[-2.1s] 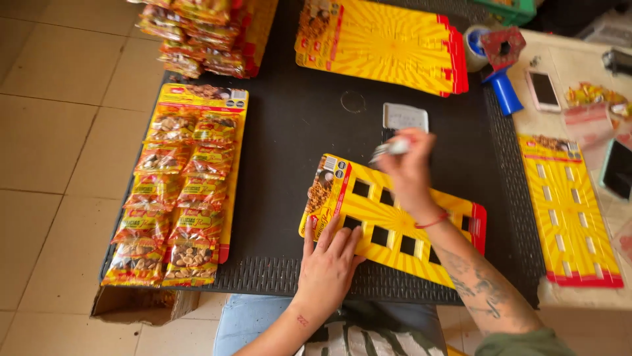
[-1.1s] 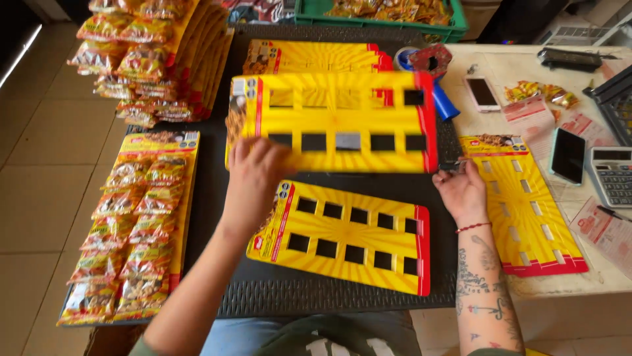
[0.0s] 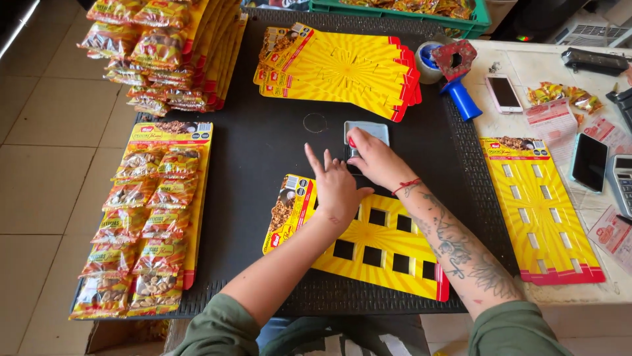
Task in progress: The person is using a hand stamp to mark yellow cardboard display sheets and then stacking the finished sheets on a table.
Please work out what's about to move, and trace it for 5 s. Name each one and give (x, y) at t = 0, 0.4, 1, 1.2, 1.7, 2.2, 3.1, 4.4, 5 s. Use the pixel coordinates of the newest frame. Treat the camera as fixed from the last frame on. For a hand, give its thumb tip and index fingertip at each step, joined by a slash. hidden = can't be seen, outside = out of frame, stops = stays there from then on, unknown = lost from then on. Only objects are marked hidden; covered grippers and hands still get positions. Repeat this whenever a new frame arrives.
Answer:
red and white hand stamp: (353, 145) (371, 144) (389, 147) (388, 144) (366, 143) (327, 168) (317, 186) (379, 144) (467, 146)
left hand: (375, 191)/(343, 165) (380, 199)/(345, 171) (379, 198)/(346, 171) (379, 198)/(346, 169) (376, 196)/(346, 168) (341, 286)/(336, 261) (331, 281)/(331, 257) (334, 281)/(325, 256) (321, 274)/(316, 271)
right hand: (349, 163)/(350, 141) (364, 161)/(369, 138) (382, 164)/(386, 143) (380, 162)/(384, 141) (358, 158)/(363, 139) (323, 169)/(327, 152) (310, 197)/(312, 176) (367, 157)/(380, 138) (462, 142)/(477, 142)

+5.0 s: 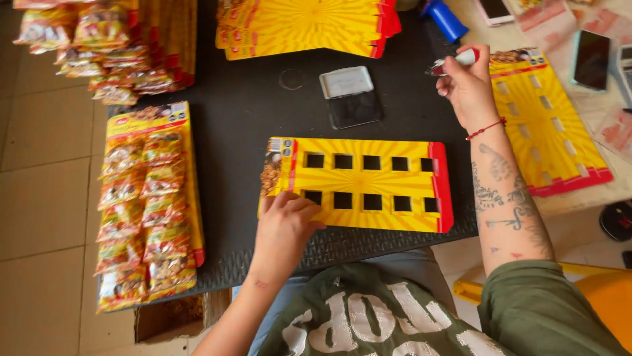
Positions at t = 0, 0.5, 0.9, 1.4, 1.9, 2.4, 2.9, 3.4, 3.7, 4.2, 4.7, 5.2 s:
red and white hand stamp: (452, 63) (459, 73) (464, 80) (461, 80) (461, 81) (437, 77) (302, 123) (302, 128) (303, 137) (298, 142) (300, 141) (386, 90)
yellow cardboard display sheet: (357, 184) (362, 131) (313, 10) (318, 11) (313, 22) stops
left hand: (322, 222)/(317, 220) (311, 187)/(309, 177) (286, 46)/(286, 40) (342, 56)/(346, 32) (370, 95)/(363, 65) (332, 223)/(319, 207) (325, 221)/(315, 211) (320, 216)/(313, 212) (322, 219)/(312, 209) (323, 221)/(314, 209) (324, 222)/(313, 211) (323, 216)/(318, 202)
right hand: (446, 59)/(462, 56) (472, 74)/(475, 79) (476, 70)/(476, 73) (473, 72)/(473, 72) (474, 73)/(470, 72) (437, 75)/(448, 62) (300, 123)/(298, 105) (298, 129)/(298, 110) (300, 147)/(297, 126) (295, 154)/(291, 133) (296, 154)/(295, 132) (384, 86)/(397, 74)

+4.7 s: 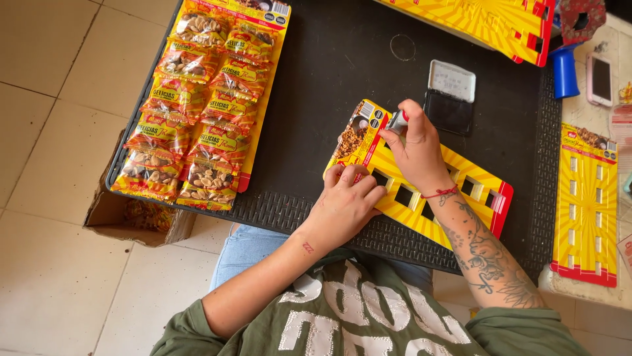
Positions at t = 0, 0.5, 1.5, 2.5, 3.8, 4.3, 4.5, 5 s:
red and white hand stamp: (398, 121) (517, 117) (564, 136) (561, 135) (406, 115) (399, 120) (400, 116) (414, 115)
yellow cardboard display sheet: (418, 177) (418, 177) (422, 197) (483, 20) stops
left hand: (379, 211)/(376, 195) (391, 207)/(392, 190) (376, 225)/(393, 215) (427, 137)/(461, 119) (380, 221)/(392, 199) (379, 219)/(391, 197) (379, 220)/(391, 197) (385, 221)/(392, 196)
right hand: (384, 130)/(400, 109) (517, 113)/(540, 108) (587, 133)/(571, 133) (583, 130)/(575, 131) (396, 122)/(412, 98) (386, 131)/(401, 109) (389, 128)/(403, 106) (404, 117)/(426, 100)

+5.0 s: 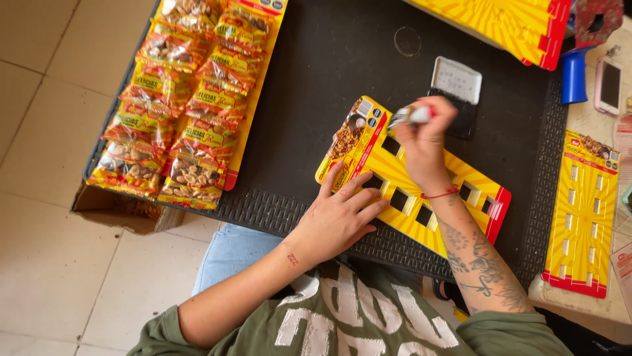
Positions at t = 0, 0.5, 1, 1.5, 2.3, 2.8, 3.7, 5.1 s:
red and white hand stamp: (412, 117) (585, 132) (560, 146) (558, 147) (474, 99) (423, 112) (396, 121) (519, 117)
yellow cardboard display sheet: (413, 178) (419, 187) (428, 184) outside (481, 13) stops
yellow cardboard display sheet: hidden hidden hidden (416, 183) (416, 183) (416, 183) (416, 183) (426, 192)
left hand: (375, 226)/(383, 202) (363, 204)/(383, 200) (385, 211)/(391, 210) (454, 0)/outside (379, 229)/(380, 196) (369, 210)/(377, 194) (367, 210)/(373, 195) (369, 210)/(363, 203)
right hand: (401, 119)/(425, 102) (604, 126)/(605, 127) (583, 144)/(573, 145) (581, 144)/(576, 145) (458, 109)/(483, 87) (423, 112)/(442, 89) (379, 130)/(398, 104) (519, 115)/(532, 108)

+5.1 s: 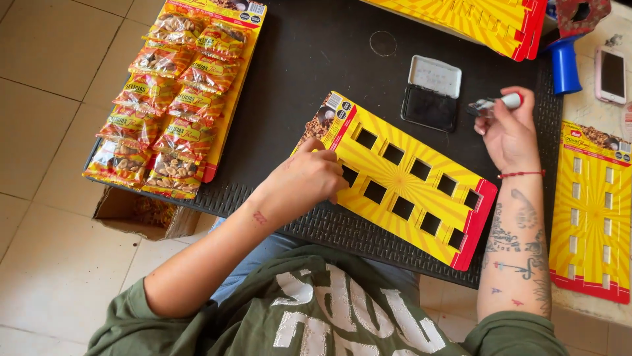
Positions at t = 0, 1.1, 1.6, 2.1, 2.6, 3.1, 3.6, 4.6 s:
red and white hand stamp: (495, 105) (501, 108) (503, 94) (368, 108) (361, 114) (413, 94) (439, 92) (520, 111)
yellow cardboard display sheet: (397, 181) outside (442, 10) (442, 10) (442, 10) (442, 10) (442, 10) hidden
left hand: (339, 199)/(332, 192) outside (355, 220)/(360, 178) (349, 212)/(357, 185) (346, 208)/(356, 182) (351, 209)/(349, 183) (355, 208)/(344, 192) unknown
right hand: (494, 102)/(507, 95) (520, 103)/(520, 101) (506, 98)/(521, 76) (359, 116)/(379, 89) (348, 127)/(361, 97) (402, 94)/(432, 76) (424, 104)/(447, 76) (539, 110)/(537, 106)

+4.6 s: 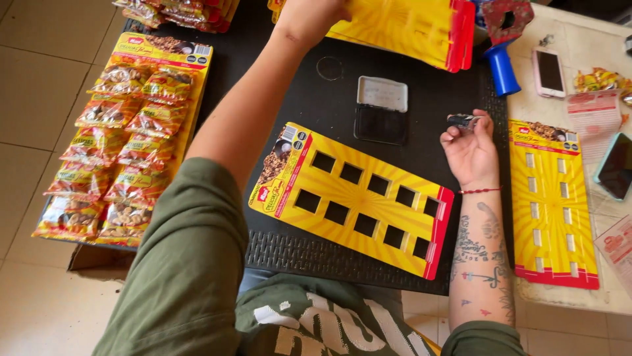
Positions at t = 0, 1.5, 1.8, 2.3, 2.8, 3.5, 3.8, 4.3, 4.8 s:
red and white hand stamp: (464, 122) (308, 146) (312, 142) (395, 114) (445, 116) (463, 127) (455, 125) (456, 127) (331, 138)
yellow cardboard display sheet: (355, 199) (355, 199) (355, 199) (355, 199) (355, 203) (356, 140) (405, 16) (373, 24) (373, 24)
right hand: (480, 119)/(478, 115) (303, 160)/(311, 129) (307, 159)/(317, 128) (387, 113)/(414, 99) (446, 110)/(455, 106) (476, 119)/(470, 121) (474, 121)/(472, 123) (469, 123)/(469, 120) (329, 151)/(338, 120)

